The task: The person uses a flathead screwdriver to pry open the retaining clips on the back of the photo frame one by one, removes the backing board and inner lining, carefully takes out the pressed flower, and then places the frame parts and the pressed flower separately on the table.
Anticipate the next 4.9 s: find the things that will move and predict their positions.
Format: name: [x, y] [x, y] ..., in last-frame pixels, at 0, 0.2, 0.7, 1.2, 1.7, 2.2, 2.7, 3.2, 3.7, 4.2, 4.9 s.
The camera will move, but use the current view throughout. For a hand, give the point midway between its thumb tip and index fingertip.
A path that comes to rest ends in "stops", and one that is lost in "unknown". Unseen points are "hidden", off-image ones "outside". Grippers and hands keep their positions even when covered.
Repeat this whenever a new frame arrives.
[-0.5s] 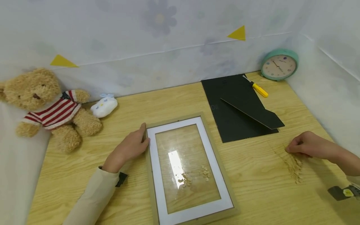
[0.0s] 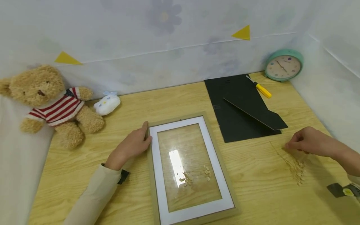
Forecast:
small dried flower sprig: [206, 171] [206, 171] [206, 171] [201, 173] [195, 175] [189, 177] [187, 177] [187, 177] [190, 178] [194, 178] [205, 176]
dried flower sprig: [185, 176] [185, 176] [185, 176] [185, 176] [185, 176] [185, 176] [185, 176] [183, 176] [184, 176] [189, 178] [201, 176]
right hand: [291, 148] [276, 136] [210, 163] [203, 171] [209, 164] [193, 169] [190, 166] [183, 165] [187, 162] [187, 162] [197, 160]

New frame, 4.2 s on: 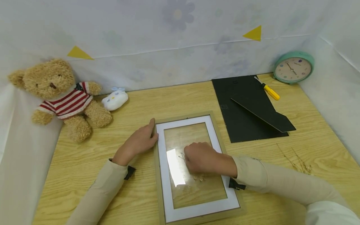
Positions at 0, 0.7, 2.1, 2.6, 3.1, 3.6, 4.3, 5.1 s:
small dried flower sprig: [200, 177] [212, 175] [282, 173] [283, 176] [285, 172] stops
dried flower sprig: [195, 176] [207, 175] [277, 172] [278, 176] [278, 173] stops
left hand: [157, 125] [157, 125] [156, 125] [157, 125] [159, 128] [162, 134] [164, 155] [159, 158]
right hand: [194, 161] [204, 158] [279, 158] [277, 160] [242, 166] [227, 169] [228, 168] [230, 168]

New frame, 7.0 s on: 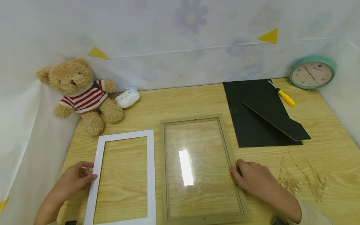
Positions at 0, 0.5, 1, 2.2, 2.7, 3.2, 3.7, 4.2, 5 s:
wooden photo frame: [201, 166] [201, 166] [201, 166] [200, 165] [199, 161] [199, 160] [201, 161] [202, 164] [203, 176]
left hand: [97, 171] [99, 170] [116, 151] [164, 143] [164, 135] [165, 128] [169, 132] [169, 132] [172, 148]
right hand: [237, 173] [237, 172] [236, 168] [231, 155] [234, 152] [234, 152] [236, 152] [236, 154] [238, 166]

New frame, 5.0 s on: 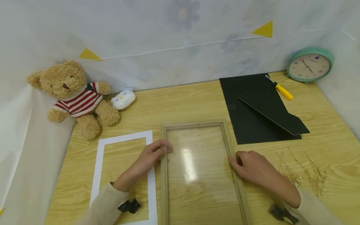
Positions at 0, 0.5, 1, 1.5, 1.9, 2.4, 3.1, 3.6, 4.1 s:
clear plastic pane: [200, 171] [201, 176] [202, 178] [204, 179] [202, 166] [200, 141] [186, 113] stops
wooden photo frame: [202, 176] [203, 182] [205, 186] [207, 189] stops
left hand: [170, 149] [174, 162] [175, 168] [176, 171] [167, 157] [151, 131] [164, 125] [171, 128] [168, 129]
right hand: [238, 163] [241, 172] [242, 177] [244, 180] stops

